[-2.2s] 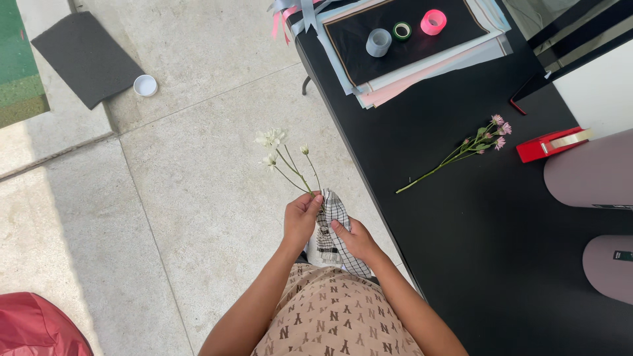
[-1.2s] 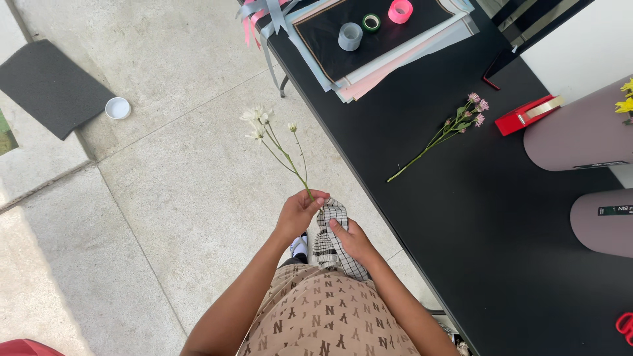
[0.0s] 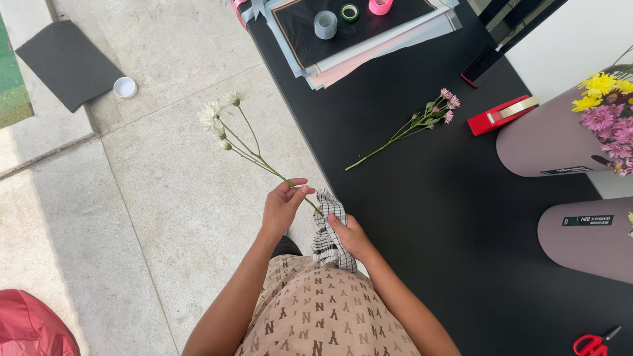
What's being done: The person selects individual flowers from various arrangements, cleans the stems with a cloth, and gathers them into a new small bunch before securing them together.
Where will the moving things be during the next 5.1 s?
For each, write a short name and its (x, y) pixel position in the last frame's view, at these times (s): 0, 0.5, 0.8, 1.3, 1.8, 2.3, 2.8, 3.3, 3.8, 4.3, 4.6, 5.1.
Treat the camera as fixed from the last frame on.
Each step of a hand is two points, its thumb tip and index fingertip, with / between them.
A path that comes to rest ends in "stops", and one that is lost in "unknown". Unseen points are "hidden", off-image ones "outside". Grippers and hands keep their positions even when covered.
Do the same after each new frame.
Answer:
white flower stem: (259, 158) (261, 160) (261, 155) (247, 140) (258, 136) (272, 109) (298, 101) (313, 102) (329, 111) (335, 110) stops
white checkered cloth: (331, 229) (335, 232) (333, 228) (320, 217) (325, 202) (305, 191) (306, 185) (321, 185) (337, 190) (346, 192) (344, 195) (352, 202)
left hand: (310, 187)/(308, 183) (303, 186)/(298, 185) (300, 180)/(293, 176) (286, 166)/(284, 158) (283, 158)/(285, 150) (293, 146)/(297, 142) (304, 147)/(311, 147) (318, 147)/(325, 147) (339, 155)/(340, 151) (350, 157)/(347, 149) (351, 158)/(349, 154) (355, 167)/(354, 163)
right hand: (326, 210)/(320, 222) (328, 216)/(323, 224) (326, 212)/(321, 216) (316, 199)/(311, 204) (334, 193)/(329, 192) (305, 182)/(304, 180) (310, 177)/(307, 177) (325, 175)/(322, 181) (341, 178)/(336, 183) (349, 180)/(343, 185) (350, 184)/(343, 188) (357, 192)/(351, 196)

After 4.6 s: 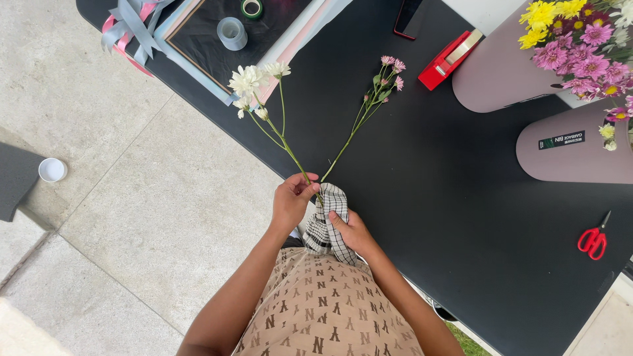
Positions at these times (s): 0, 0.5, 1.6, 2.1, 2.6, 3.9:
white flower stem: (282, 138) (283, 141) (275, 157) (263, 151) (251, 123) (294, 125)
white checkered cloth: (329, 222) (340, 224) (346, 232) (332, 228) (298, 213) (318, 227)
left hand: (320, 185)/(316, 179) (328, 191)/(325, 185) (323, 192)/(319, 186) (310, 188)/(306, 181) (288, 172)/(287, 165) (312, 178)/(316, 170)
right hand: (330, 209)/(325, 213) (341, 212)/(335, 216) (345, 218)/(339, 219) (331, 214)/(325, 214) (306, 203)/(299, 202) (328, 215)/(319, 217)

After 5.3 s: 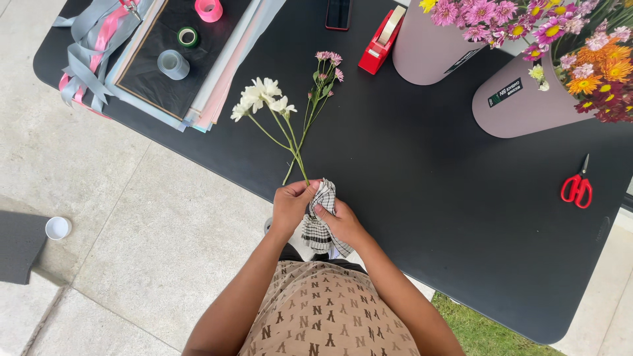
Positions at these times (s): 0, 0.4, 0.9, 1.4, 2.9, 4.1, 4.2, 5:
white flower stem: (287, 141) (258, 132) (275, 97) (278, 103) (297, 112) (307, 123) (304, 123) (289, 104)
pink flower stem: (311, 113) (311, 113) (311, 113) (311, 113) (311, 113) (319, 113) (320, 114) (299, 94)
white checkered cloth: (322, 218) (357, 226) (410, 196) (402, 194) stops
left hand: (318, 181)/(319, 181) (284, 154)/(293, 153) (288, 126)/(289, 129) (287, 127)/(283, 130) (310, 133)/(293, 135) (304, 161)/(301, 160) (303, 163)/(302, 161) (297, 148)/(300, 145)
right hand: (316, 205)/(314, 204) (354, 215)/(353, 212) (399, 187)/(421, 192) (312, 186)/(317, 181) (297, 165)/(301, 165) (294, 168)/(297, 171) (294, 169)/(297, 172) (293, 162)/(296, 163)

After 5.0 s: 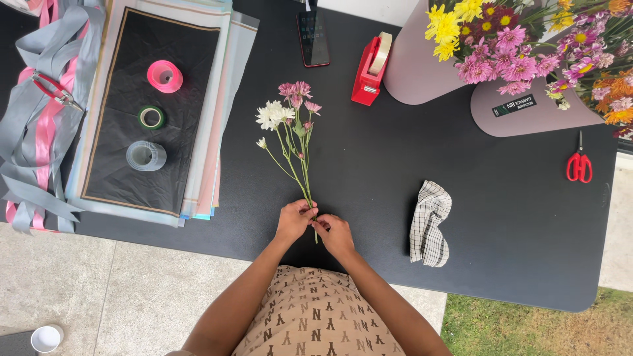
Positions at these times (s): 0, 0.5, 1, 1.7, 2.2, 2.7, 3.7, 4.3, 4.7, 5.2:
white flower stem: (291, 164) (264, 161) (256, 162) (247, 173) (243, 177) (235, 184) (240, 182) (249, 164) (255, 152) (257, 152)
pink flower stem: (303, 156) (274, 144) (256, 147) (244, 163) (240, 167) (233, 176) (239, 177) (248, 156) (255, 144) (256, 143)
left hand: (316, 211)/(316, 205) (315, 205)/(311, 198) (312, 207)/(305, 198) (313, 215)/(307, 203) (313, 211)/(309, 206) (305, 200)/(302, 198) (303, 199)/(301, 198) (311, 175)/(310, 175) (316, 166)/(315, 166) (317, 166)/(315, 165)
right hand: (314, 224)/(316, 223) (319, 215)/(318, 212) (317, 215)/(315, 213) (318, 221)/(316, 218) (321, 221)/(319, 215) (350, 210)/(344, 201) (367, 147)/(365, 146) (374, 78)/(375, 84) (371, 80)/(371, 85) (375, 75)/(381, 77)

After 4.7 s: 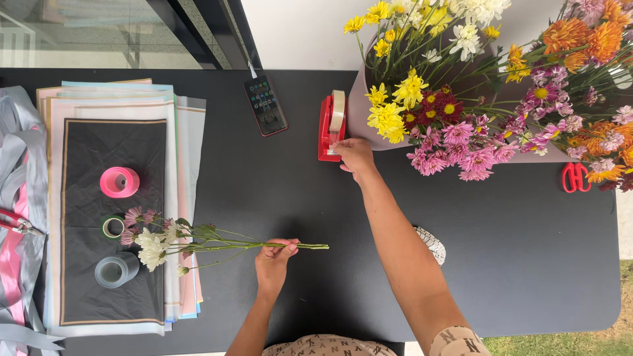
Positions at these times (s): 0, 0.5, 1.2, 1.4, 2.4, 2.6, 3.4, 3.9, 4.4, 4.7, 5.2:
white flower stem: (226, 247) (227, 247) (226, 241) (221, 242) (230, 237) (231, 236) (232, 238) (226, 241) (222, 244) (215, 254) (235, 259)
pink flower stem: (222, 241) (223, 240) (222, 234) (216, 236) (227, 230) (227, 229) (228, 232) (222, 234) (218, 237) (210, 247) (228, 249)
piece of clear tape: hidden hidden hidden hidden hidden (336, 161) (331, 170) (329, 167) (324, 175) (329, 213) (320, 271)
left hand: (294, 244)/(292, 244) (294, 244)/(292, 243) (292, 240)/(291, 240) (291, 240)/(290, 241) (294, 239)/(292, 238) (296, 237)/(294, 237) (295, 240)/(293, 238) (290, 241)/(288, 239) (289, 243)/(288, 241) (288, 252)/(287, 251) (305, 291)/(302, 285)
right hand: (332, 143)/(334, 146) (333, 142)/(342, 139) (335, 146)/(346, 148) (335, 147)/(345, 150) (333, 161)/(339, 158) (335, 167)/(341, 157) (329, 178)/(342, 161) (328, 171)/(327, 169) (326, 181)/(325, 179) (337, 219)/(338, 224) (324, 310)/(335, 305)

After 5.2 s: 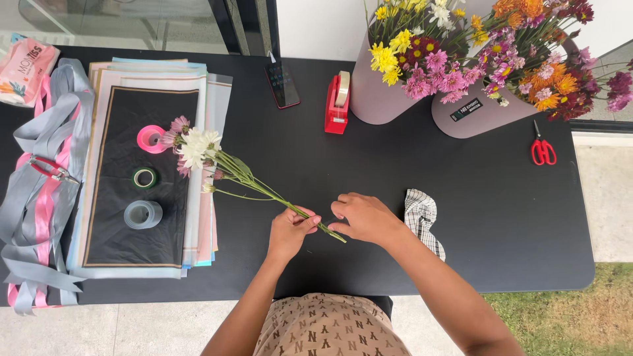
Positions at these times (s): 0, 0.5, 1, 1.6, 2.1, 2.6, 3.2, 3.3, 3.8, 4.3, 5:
white flower stem: (257, 188) (259, 203) (257, 205) (266, 205) (281, 213) (252, 216) (247, 203) (247, 201) (242, 209) (246, 223) (238, 225)
pink flower stem: (252, 179) (251, 197) (249, 200) (259, 199) (279, 207) (253, 212) (249, 199) (249, 198) (242, 205) (239, 218) (231, 220)
piece of clear tape: (329, 205) (320, 257) (319, 256) (329, 257) (339, 272) (335, 247) (331, 220) (331, 218) (325, 217) (323, 226) (313, 239)
left hand: (316, 218)/(313, 216) (316, 247)/(313, 242) (316, 249)/(313, 245) (321, 257)/(318, 251) (337, 280)/(333, 272) (327, 255)/(323, 250) (319, 211)/(316, 210) (319, 209)/(316, 207) (313, 202)/(310, 202) (314, 219)/(311, 222) (304, 232)/(303, 233)
right hand: (334, 225)/(344, 222) (328, 256)/(337, 249) (322, 260)/(336, 250) (324, 270)/(335, 255) (337, 304)/(332, 286) (341, 244)/(311, 248) (323, 231)/(328, 205) (324, 227)/(325, 210) (325, 223)/(321, 225) (327, 227)/(324, 230) (324, 244)/(332, 225)

